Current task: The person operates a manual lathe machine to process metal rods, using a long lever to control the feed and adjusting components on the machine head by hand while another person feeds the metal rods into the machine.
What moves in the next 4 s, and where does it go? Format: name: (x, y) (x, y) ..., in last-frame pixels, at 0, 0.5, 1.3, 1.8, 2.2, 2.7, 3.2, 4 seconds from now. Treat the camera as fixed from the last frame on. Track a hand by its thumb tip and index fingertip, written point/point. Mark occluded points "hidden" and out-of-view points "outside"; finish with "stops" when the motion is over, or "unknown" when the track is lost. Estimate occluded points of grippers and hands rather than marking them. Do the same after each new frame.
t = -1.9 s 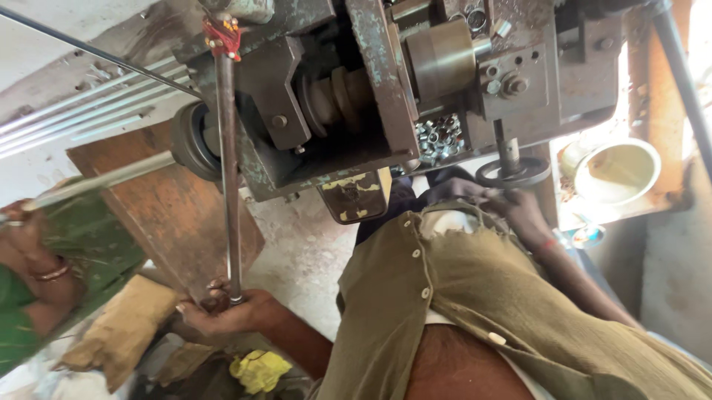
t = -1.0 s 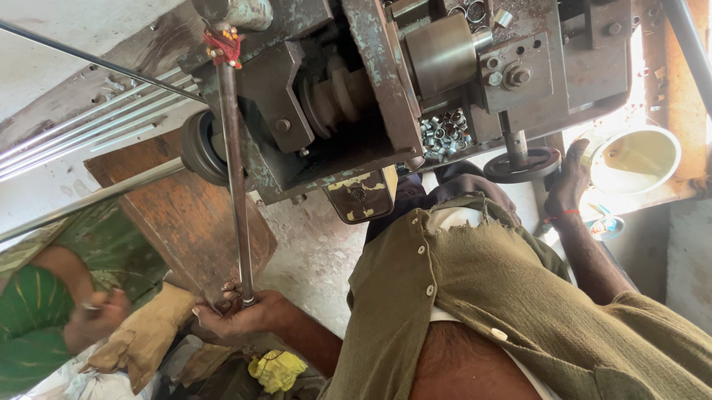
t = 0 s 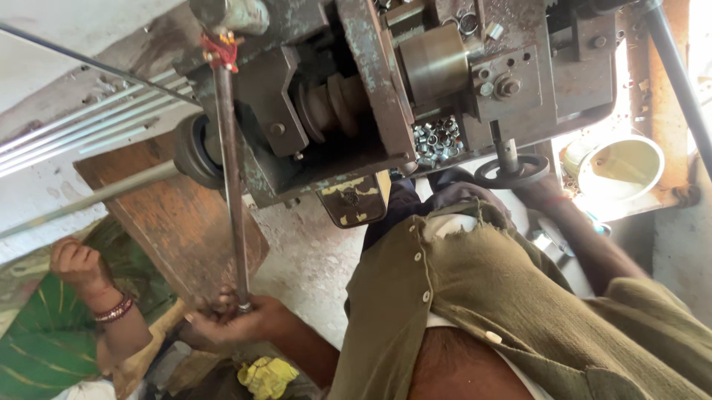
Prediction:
left hand: (201, 323)/(200, 306) (195, 321)/(198, 309) (186, 320)/(193, 303) (182, 318)/(196, 305) (184, 317)/(192, 307) (187, 321)/(189, 310) (184, 328)/(191, 309) (185, 322)/(196, 304)
right hand: (499, 179)/(499, 176) (475, 194)/(475, 194) (566, 153)/(530, 160) (566, 149)/(531, 175) (496, 187)/(492, 188) (491, 197)/(487, 198) (485, 194)/(482, 200) (567, 156)/(530, 174)

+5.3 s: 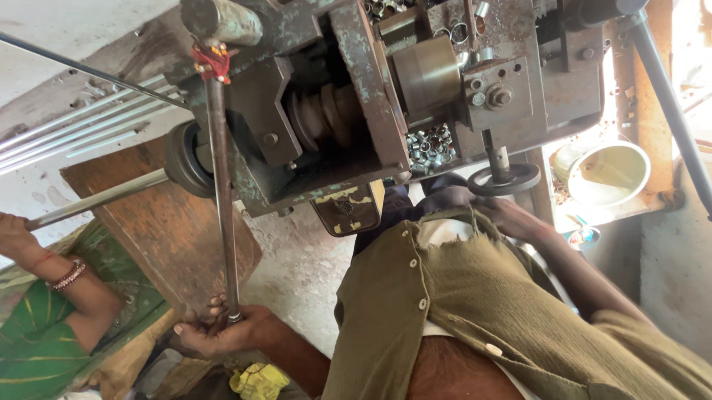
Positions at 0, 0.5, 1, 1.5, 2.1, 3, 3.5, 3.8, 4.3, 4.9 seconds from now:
left hand: (179, 332)/(194, 314) (170, 335)/(180, 315) (170, 332)/(181, 315) (174, 330)/(186, 313) (173, 332)/(184, 315) (177, 338)/(183, 315) (174, 337)/(184, 319) (173, 333)/(185, 316) (175, 334)/(186, 316) (190, 328)/(179, 318)
right hand: (488, 206)/(479, 193) (479, 200)/(477, 201) (512, 182)/(498, 195) (563, 159)/(544, 160) (481, 190)/(475, 191) (474, 193)/(474, 183) (486, 191)/(480, 198) (553, 160)/(522, 167) (556, 156)/(519, 170) (520, 186)/(513, 195)

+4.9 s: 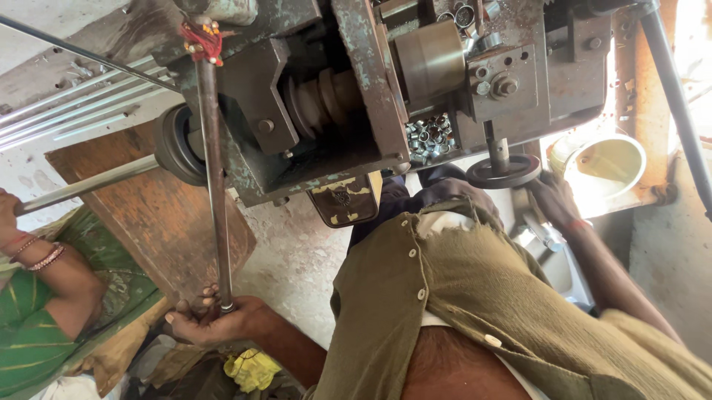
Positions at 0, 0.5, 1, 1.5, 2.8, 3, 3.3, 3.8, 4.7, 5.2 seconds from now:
left hand: (187, 317)/(176, 306) (189, 312)/(195, 302) (171, 320)/(183, 300) (175, 316)/(186, 302) (175, 324)/(186, 303) (181, 327)/(196, 304) (168, 320)/(181, 305) stops
right hand: (524, 178)/(516, 187) (494, 176)/(493, 172) (491, 185)/(487, 178) (573, 156)/(529, 165) (482, 188)/(477, 180) (496, 167)/(492, 161) (484, 186)/(481, 170) (518, 175)/(507, 186) (530, 165)/(515, 183) (511, 191)/(497, 196)

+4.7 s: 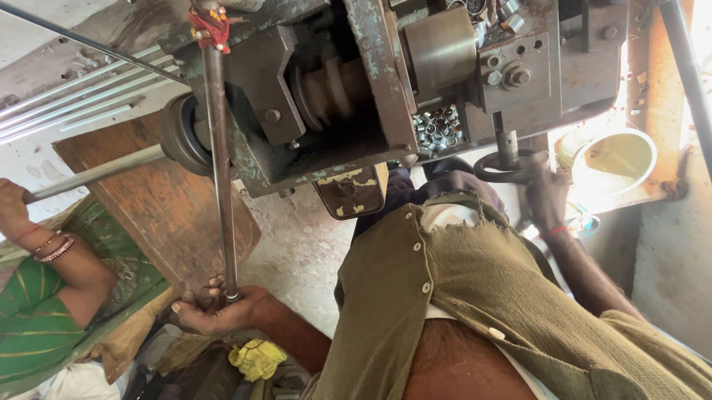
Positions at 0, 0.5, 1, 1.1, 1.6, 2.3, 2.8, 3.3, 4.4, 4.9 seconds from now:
left hand: (178, 310)/(189, 293) (174, 313)/(184, 293) (200, 294)/(183, 295) (178, 309)/(181, 291) (175, 309)/(187, 294) (175, 309)/(187, 294) (182, 309)/(184, 295) (189, 312)/(200, 294) (180, 309)/(191, 296) (187, 312)/(187, 295)
right hand: (535, 160)/(519, 179) (515, 186)/(502, 192) (482, 182)/(486, 177) (491, 183)/(488, 172) (532, 164)/(515, 178) (570, 142)/(528, 158) (479, 180)/(479, 179) (502, 175)/(496, 172) (573, 155)/(535, 175) (575, 150)/(533, 165)

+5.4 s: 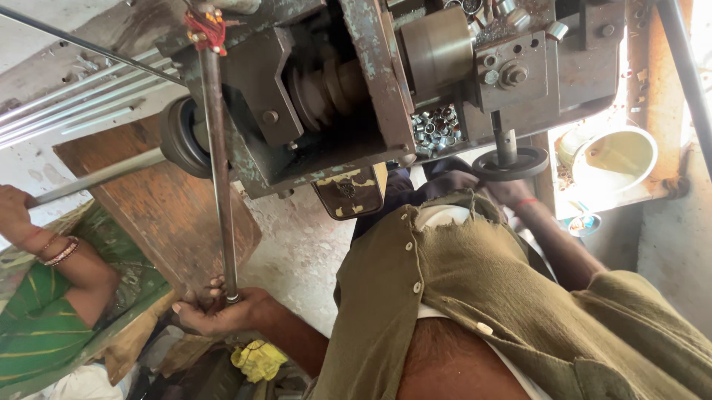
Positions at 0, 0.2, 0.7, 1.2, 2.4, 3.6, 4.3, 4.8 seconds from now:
right hand: (481, 171)/(482, 172) (527, 172)/(516, 171) (491, 174)/(490, 172) (490, 179)/(489, 181) (552, 150)/(531, 166) (511, 173)/(499, 167) (579, 144)/(544, 169) (572, 150)/(538, 166)

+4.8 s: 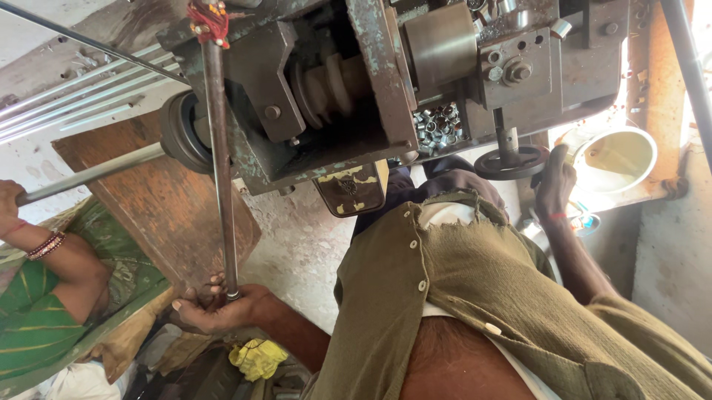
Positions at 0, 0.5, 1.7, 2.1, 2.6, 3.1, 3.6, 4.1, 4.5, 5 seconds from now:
right hand: (569, 152)/(535, 167) (525, 174)/(515, 173) (549, 158)/(523, 165) (570, 145)/(532, 158) (513, 168)/(504, 178) (497, 193)/(489, 193) (482, 182)/(484, 184) (527, 167)/(512, 172) (578, 141)/(541, 166) (564, 149)/(536, 176)

